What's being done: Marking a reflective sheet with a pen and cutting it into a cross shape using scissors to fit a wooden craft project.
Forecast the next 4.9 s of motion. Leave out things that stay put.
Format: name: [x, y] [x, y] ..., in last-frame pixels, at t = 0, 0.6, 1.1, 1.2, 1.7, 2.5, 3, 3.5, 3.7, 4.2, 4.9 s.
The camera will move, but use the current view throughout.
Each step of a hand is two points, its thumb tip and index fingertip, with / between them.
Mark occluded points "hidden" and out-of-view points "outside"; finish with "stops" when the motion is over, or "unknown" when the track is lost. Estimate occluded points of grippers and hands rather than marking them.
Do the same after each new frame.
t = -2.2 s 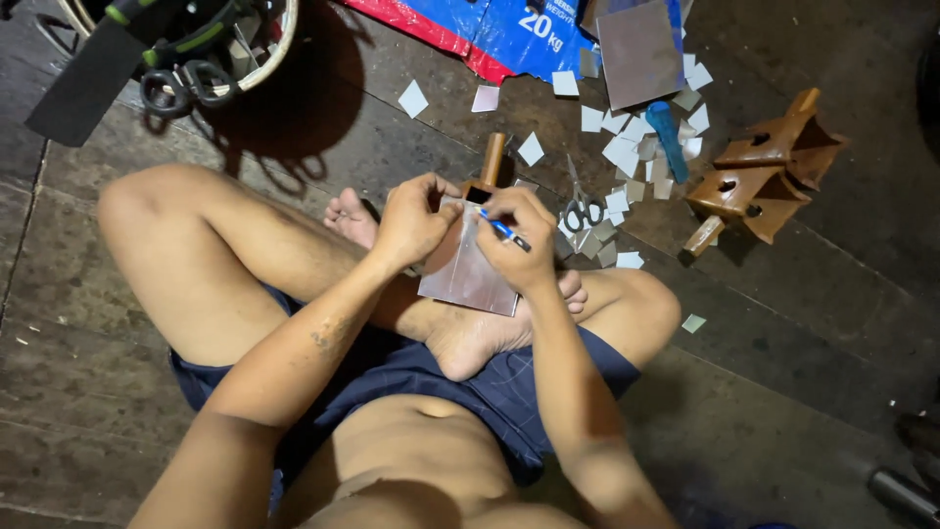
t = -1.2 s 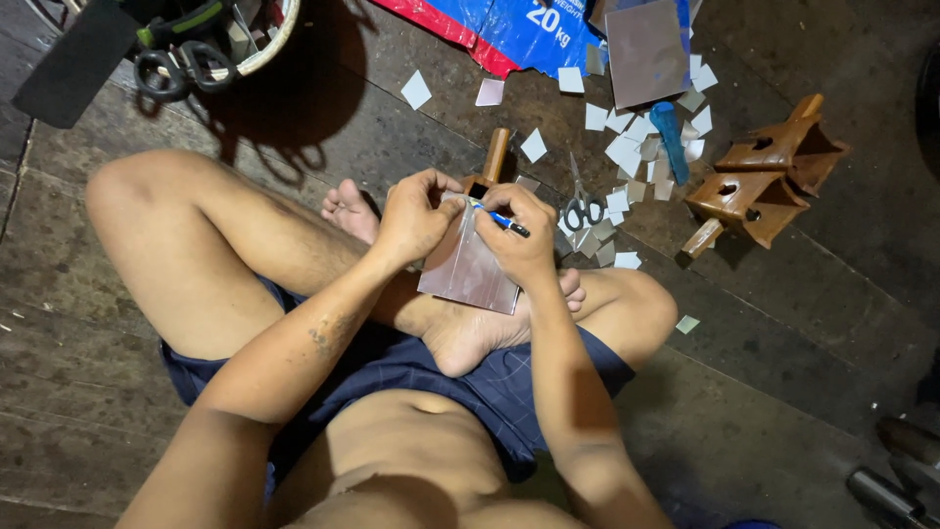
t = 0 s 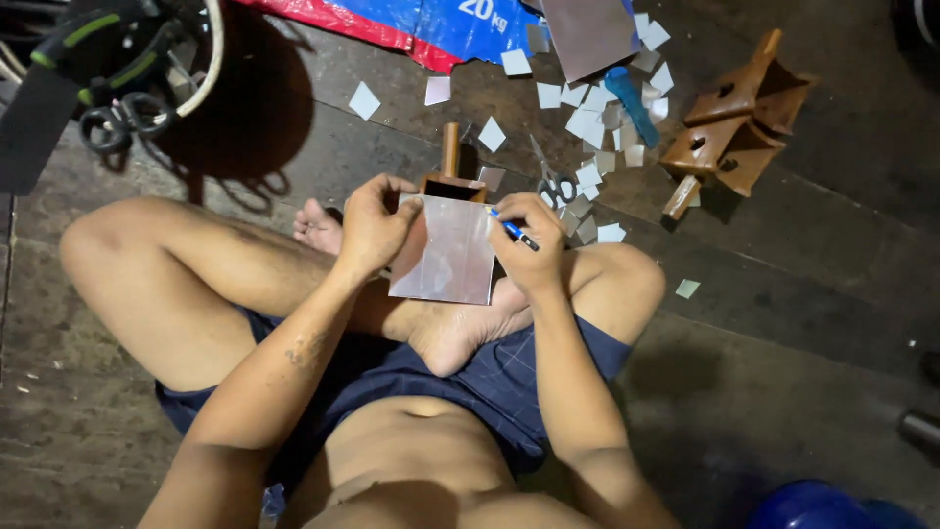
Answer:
square reflective sheet: [445, 250] [447, 250] [449, 251] [448, 249] [448, 244] [454, 241] [469, 259] [485, 276] [493, 262] [464, 236] [438, 230]
blue pen: [514, 231] [513, 226] [519, 225] [518, 225] [520, 218] [542, 215] [551, 324] [580, 323] [592, 298] [564, 243] [512, 219]
wooden box with peg handle: [452, 187] [452, 187] [452, 187] [452, 187] [452, 187] [452, 187] [452, 187] [445, 194] [431, 186] [435, 167] [442, 166]
left hand: [417, 203]/[414, 194] [419, 204]/[415, 194] [421, 202]/[418, 192] [420, 201]/[417, 191] [419, 199]/[416, 188] [424, 197]/[420, 186] [424, 213]/[419, 199] [442, 199]/[439, 179] [416, 184]/[411, 174] [419, 196]/[399, 192] [412, 202]/[405, 172]
right hand: [490, 218]/[501, 223] [489, 213]/[500, 219] [491, 212]/[502, 218] [491, 212]/[502, 218] [497, 204]/[507, 210] [520, 195]/[529, 198] [519, 338]/[532, 272] [540, 283]/[546, 284] [550, 256]/[556, 264] [516, 213]/[523, 222] [477, 207]/[480, 184]

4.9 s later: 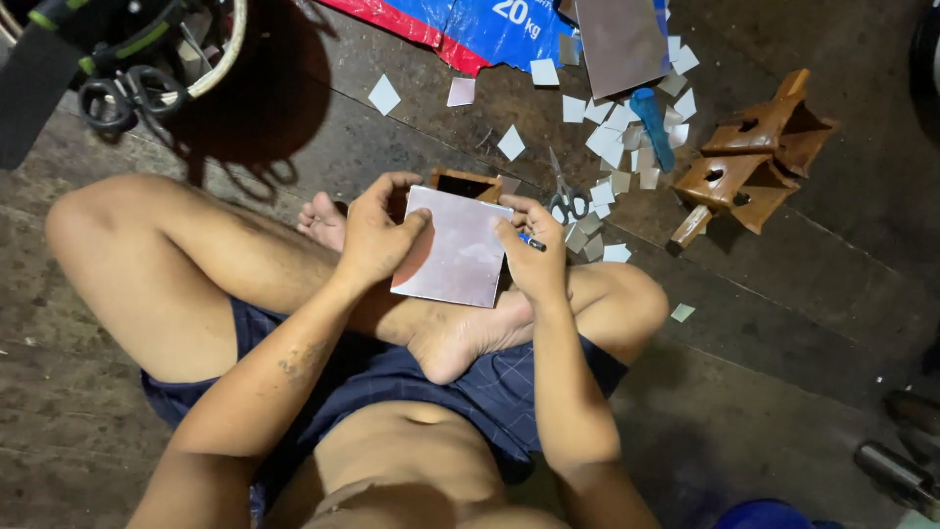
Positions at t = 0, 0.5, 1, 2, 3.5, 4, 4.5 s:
blue pen: [530, 241] [535, 255] [537, 252] [536, 249] [482, 227] stops
left hand: [428, 216]/[423, 183] [399, 199]/[421, 189] [431, 212]/[429, 198] [433, 213]/[428, 205] [440, 211]/[436, 202] stops
right hand: [495, 226]/[500, 201] [497, 238]/[503, 219] [500, 233]/[503, 219] [496, 230]/[501, 220] [460, 212]/[471, 223] stops

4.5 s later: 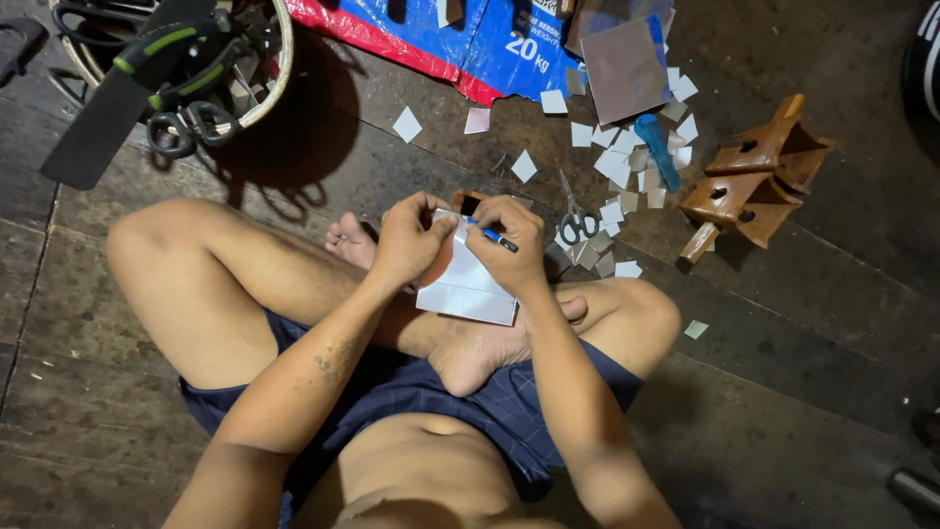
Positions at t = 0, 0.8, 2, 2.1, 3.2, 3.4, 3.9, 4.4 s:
square reflective sheet: [467, 272] [470, 264] [469, 263] [469, 263] [491, 256] [510, 270] [513, 299] [531, 281]
blue pen: [495, 237] [535, 249] [538, 248] [537, 246] hidden hidden hidden hidden
small black-handled scissors: [574, 215] [574, 215] [574, 215] [574, 215] [574, 215] [575, 211] [602, 428] outside
left hand: [451, 222]/[448, 214] [448, 218]/[446, 211] [446, 217]/[443, 209] [445, 217]/[443, 210] [441, 218]/[439, 205] [442, 270]/[439, 249] [446, 362]/[434, 260] [463, 354]/[453, 260]
right hand: [471, 222]/[483, 232] [512, 236]/[523, 242] [514, 237]/[523, 243] [515, 235]/[524, 242] [550, 224]/[566, 200] [563, 216]/[576, 197] [642, 375]/[634, 365] [483, 506]/[472, 440]

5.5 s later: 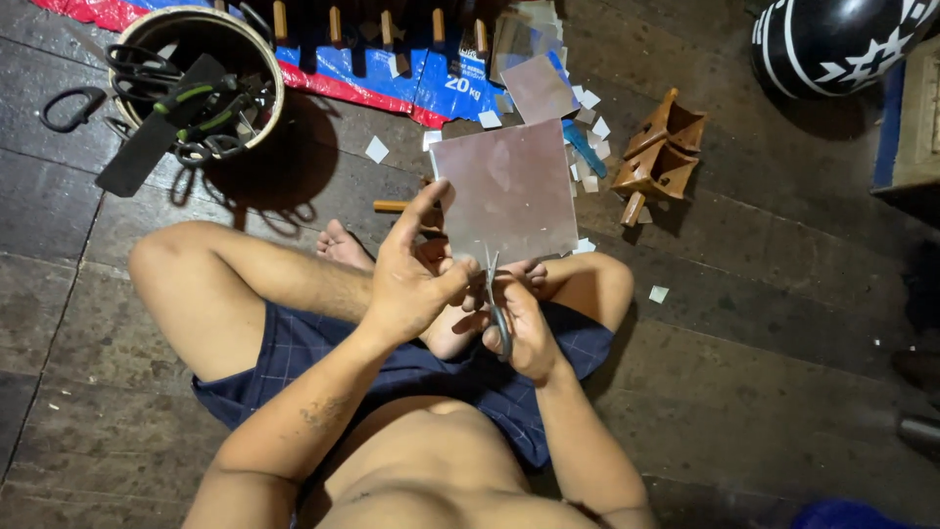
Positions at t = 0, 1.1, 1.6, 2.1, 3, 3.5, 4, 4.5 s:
square reflective sheet: [504, 194] [506, 199] [505, 195] [509, 192] [502, 201] [480, 185] stops
small black-handled scissors: [496, 306] [487, 299] [485, 290] [490, 289] [492, 301] [490, 313] [490, 290] [486, 286]
left hand: [472, 267]/[439, 178] [472, 269]/[447, 179] [470, 270]/[449, 187] [476, 264]/[451, 172] [454, 241]/[455, 174] [470, 246]/[462, 201] [473, 259]/[465, 219] [475, 252]/[461, 218]
right hand: [488, 339]/[469, 285] [476, 331]/[461, 308] [475, 330]/[468, 303] [470, 327]/[473, 304] [463, 327]/[475, 310] [460, 346]/[460, 312] [469, 318]/[463, 285] [467, 316]/[466, 289]

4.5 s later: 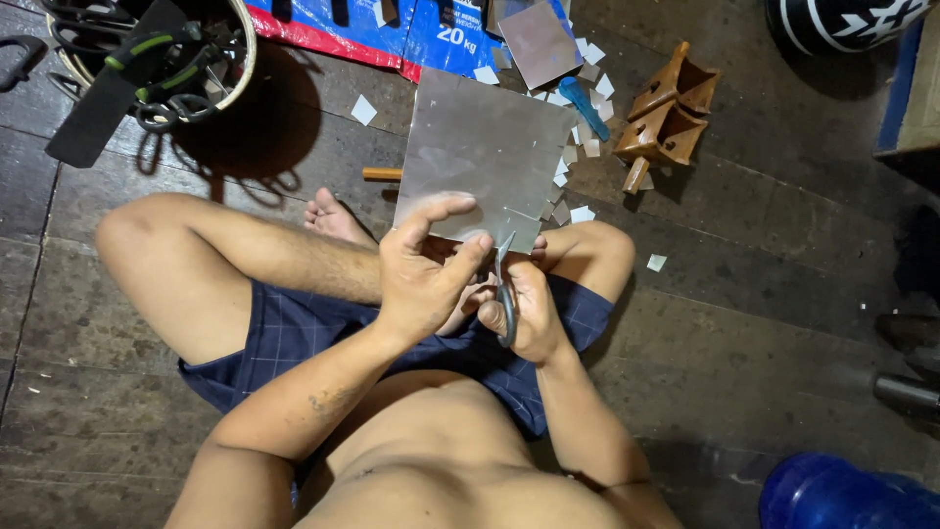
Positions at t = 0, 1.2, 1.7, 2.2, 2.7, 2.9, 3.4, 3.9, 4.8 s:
square reflective sheet: [482, 160] [497, 164] [494, 166] [498, 179] [511, 197] [520, 203] [541, 210] [500, 165] [510, 178]
small black-handled scissors: [504, 289] [507, 286] [508, 284] [493, 287] [595, 274] [534, 305] [575, 293] [555, 271] [502, 296]
left hand: [480, 237]/[465, 199] [493, 247]/[486, 202] [490, 255]/[486, 211] [480, 238]/[462, 194] [485, 247]/[462, 207] [471, 243]/[457, 213] [502, 250]/[469, 174] [460, 209]/[443, 200] [478, 245]/[435, 189]
right hand: [473, 307]/[470, 276] [460, 310]/[470, 283] [460, 306]/[472, 286] [462, 276]/[489, 278] [529, 252]/[586, 248] [505, 255]/[541, 291] [553, 272]/[559, 262] [513, 263]/[543, 239] [464, 313]/[460, 288]

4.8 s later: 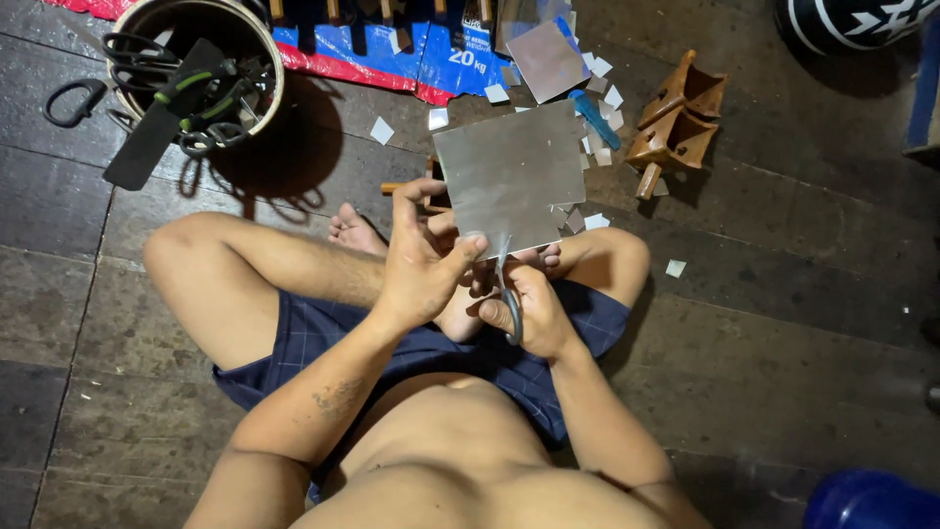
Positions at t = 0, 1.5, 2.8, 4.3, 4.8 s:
square reflective sheet: [510, 178] [514, 182] [513, 181] [468, 163] [470, 164]
left hand: [482, 242]/[440, 192] [487, 251]/[463, 204] [495, 252]/[468, 202] [472, 227]/[448, 175] [478, 243]/[454, 190]
right hand: [470, 307]/[468, 285] [479, 310]/[469, 285] [473, 311]/[485, 303] [457, 296]/[464, 278] [457, 296]/[454, 273]

